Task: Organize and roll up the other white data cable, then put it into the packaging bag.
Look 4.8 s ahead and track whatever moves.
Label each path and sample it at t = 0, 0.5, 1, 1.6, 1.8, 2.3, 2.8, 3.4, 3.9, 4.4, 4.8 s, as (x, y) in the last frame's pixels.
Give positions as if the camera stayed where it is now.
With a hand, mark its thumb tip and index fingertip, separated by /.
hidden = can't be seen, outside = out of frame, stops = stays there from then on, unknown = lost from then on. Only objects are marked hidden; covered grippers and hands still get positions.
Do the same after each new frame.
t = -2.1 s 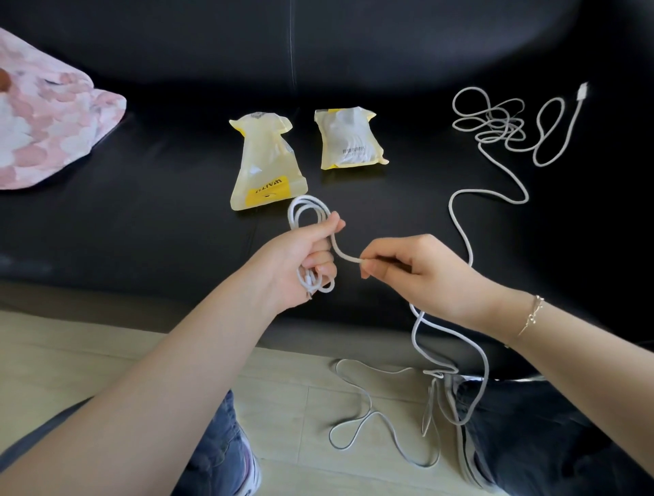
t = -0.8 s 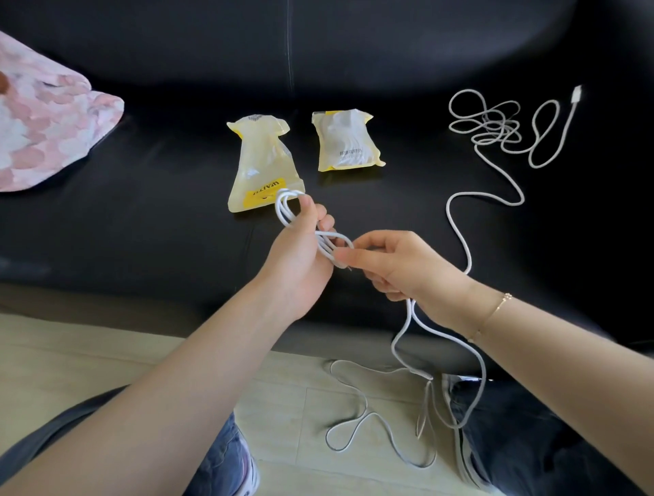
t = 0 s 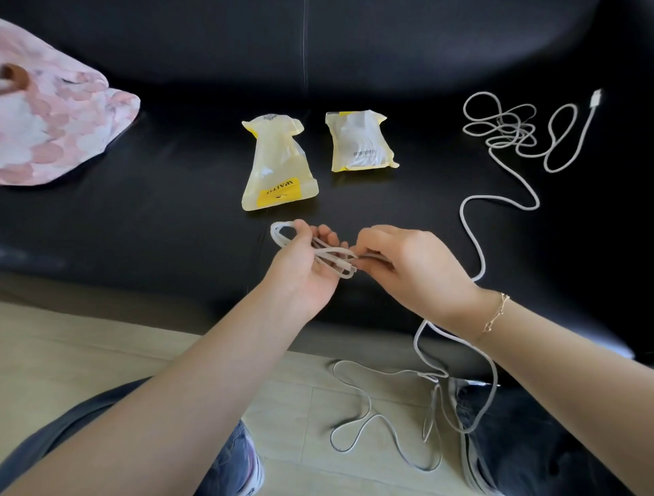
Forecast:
white data cable: (330, 255) (299, 246) (332, 274) (346, 280) (330, 283) (326, 267) (335, 248) (307, 236) (328, 259) (324, 261) (332, 268)
left hand: (306, 219)/(323, 226) (281, 180)/(288, 204) (350, 230)/(359, 243) (387, 244)/(362, 263) (366, 240)/(357, 262) (353, 228)/(351, 234) (344, 204)/(354, 225) (314, 186)/(315, 205) (349, 218)/(359, 235) (357, 213)/(350, 236) (360, 219)/(353, 245)
right hand: (357, 255)/(364, 258) (377, 260)/(416, 287) (400, 230)/(397, 250) (404, 210)/(404, 225) (389, 220)/(394, 235) (396, 226)/(402, 252) (362, 249)/(376, 280) (387, 250)/(421, 273) (388, 234)/(388, 254) (405, 240)/(417, 263) (387, 218)/(389, 236)

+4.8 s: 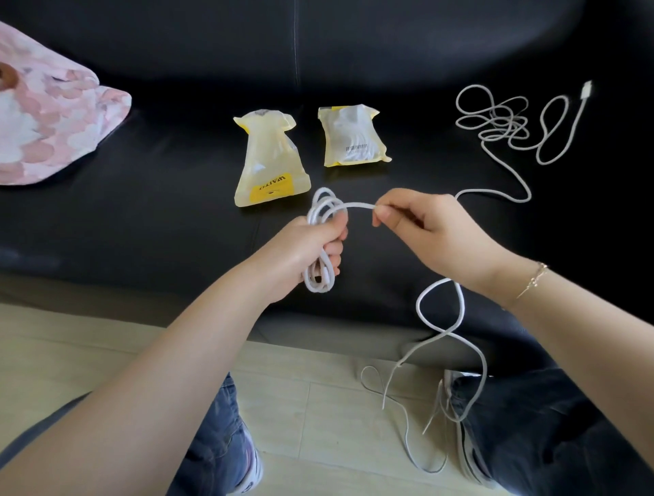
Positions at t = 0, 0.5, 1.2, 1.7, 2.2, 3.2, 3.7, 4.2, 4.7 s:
white data cable: (324, 262) (308, 236) (318, 223) (297, 236) (309, 313) (307, 336) (312, 338) (325, 322) (284, 278)
left hand: (351, 212)/(344, 239) (330, 187)/(341, 192) (319, 186)/(331, 198) (310, 185)/(313, 200) (335, 268)/(340, 277) (340, 293)/(336, 317) (352, 295)/(363, 298) (352, 275)/(357, 296) (284, 236)/(290, 248)
right hand: (377, 210)/(380, 229) (377, 215)/(392, 244) (355, 245)/(372, 272) (397, 262)/(419, 286) (371, 268)/(370, 290) (366, 282)/(390, 307) (399, 276)/(399, 300) (363, 314)/(367, 338) (363, 331)/(390, 366)

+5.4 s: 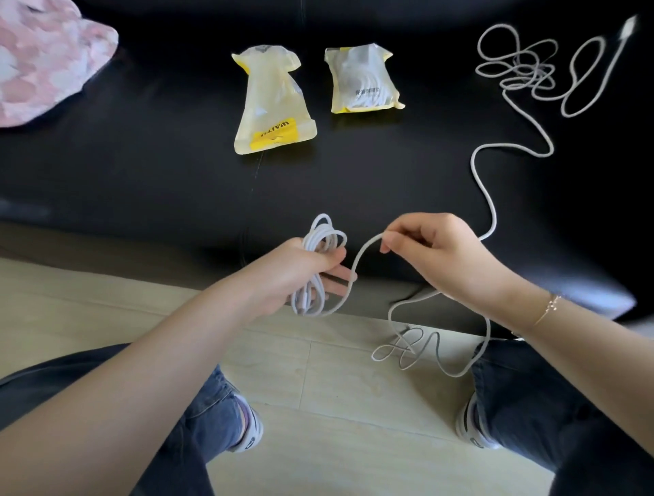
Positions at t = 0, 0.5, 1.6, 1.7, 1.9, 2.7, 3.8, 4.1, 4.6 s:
white data cable: (315, 282) (325, 280) (303, 249) (314, 263) (325, 275) (267, 200) (332, 255) (330, 280) (311, 243)
left hand: (347, 251)/(347, 259) (352, 235)/(350, 266) (318, 207)/(330, 223) (345, 219)/(354, 236) (365, 227)/(374, 232) (260, 153)/(270, 171) (359, 207)/(361, 239) (379, 244)/(356, 266) (336, 199)/(340, 225)
right hand: (387, 234)/(385, 253) (389, 227)/(383, 244) (390, 217)/(389, 242) (393, 214)/(390, 239) (377, 230)/(378, 257) (362, 241)/(381, 281) (400, 202)/(393, 225) (383, 213)/(381, 226) (394, 212)/(392, 232)

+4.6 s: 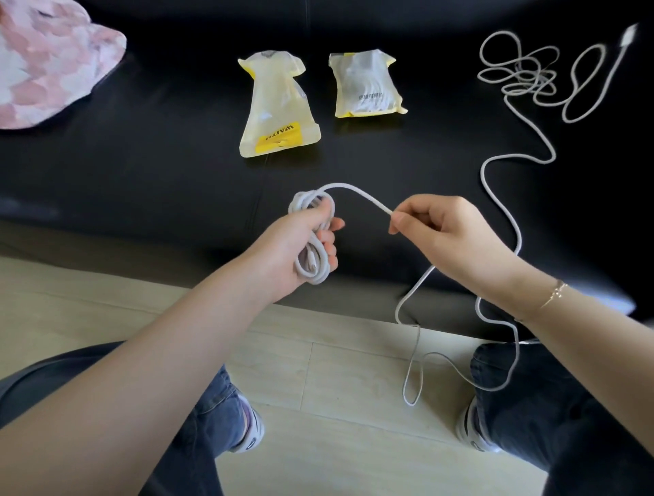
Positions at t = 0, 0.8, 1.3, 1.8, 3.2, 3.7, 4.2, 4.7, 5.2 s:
white data cable: (315, 245) (314, 238) (317, 231) (320, 226) (319, 258) (334, 250) (321, 258) (318, 245) (328, 234)
left hand: (339, 203)/(343, 227) (345, 193)/(357, 202) (329, 189)/(337, 205) (331, 196)/(333, 202) (348, 225)/(352, 241) (362, 206)/(360, 236) (363, 222)/(351, 243) (355, 197)/(372, 205) (354, 196)/(360, 210)
right hand: (396, 216)/(394, 235) (378, 232)/(384, 250) (367, 245)/(376, 262) (373, 244)/(383, 259) (404, 198)/(402, 228) (407, 194)/(402, 223) (396, 213)/(399, 235) (380, 228)/(394, 256) (368, 238)/(378, 271)

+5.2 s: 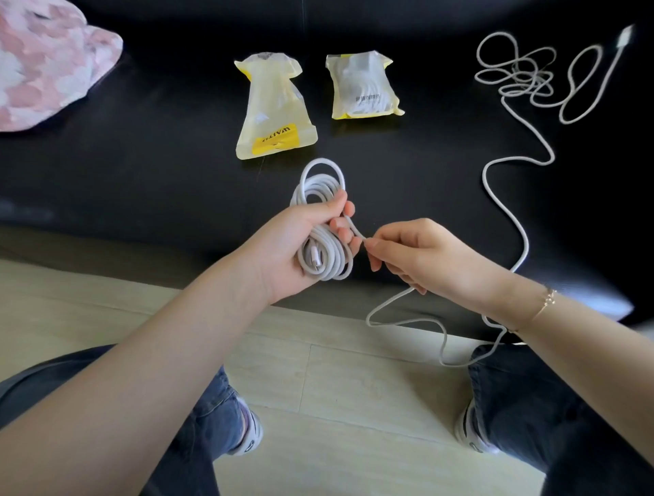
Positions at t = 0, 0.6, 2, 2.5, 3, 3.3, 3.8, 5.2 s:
white data cable: (325, 236) (316, 231) (330, 259) (313, 279) (292, 240) (310, 246) (327, 254) (316, 248)
left hand: (350, 198)/(357, 213) (332, 194)/(337, 205) (358, 225)/(360, 241) (367, 246)/(344, 261) (322, 200)/(316, 217) (337, 195)/(359, 219) (375, 218)/(360, 228) (344, 214)/(348, 217)
right hand: (365, 240)/(375, 274) (359, 254)/(378, 289) (393, 221)/(404, 250) (405, 199)/(401, 218) (392, 217)/(406, 237) (385, 235)/(396, 255) (368, 260)/(384, 280) (398, 228)/(406, 256)

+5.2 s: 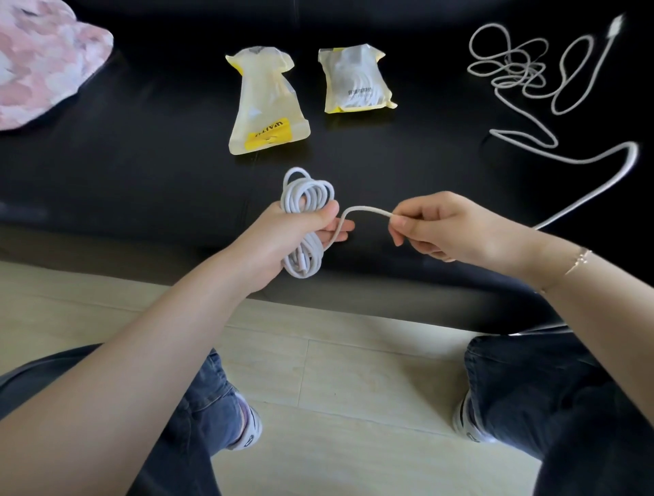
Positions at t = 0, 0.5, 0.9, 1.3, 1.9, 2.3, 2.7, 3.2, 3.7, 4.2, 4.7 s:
white data cable: (310, 241) (325, 223) (293, 236) (309, 247) (302, 230) (308, 226) (309, 225) (304, 224) (309, 223) (301, 204) (315, 204)
left hand: (337, 207)/(342, 210) (368, 230)/(345, 248) (321, 188)/(322, 219) (352, 201)/(365, 222) (329, 177)/(357, 185) (342, 186)/(335, 198) (330, 183)/(325, 201) (331, 191)/(324, 211) (328, 189)/(320, 201) (325, 210)/(316, 218) (350, 210)/(345, 211)
right hand: (391, 220)/(399, 247) (385, 219)/(393, 245) (403, 191)/(412, 214) (390, 209)/(395, 229) (370, 239)/(388, 261) (366, 248)/(383, 270) (369, 253)/(382, 270) (383, 229)/(408, 246) (351, 266)/(377, 277) (390, 239)/(401, 254) (391, 207)/(389, 229)

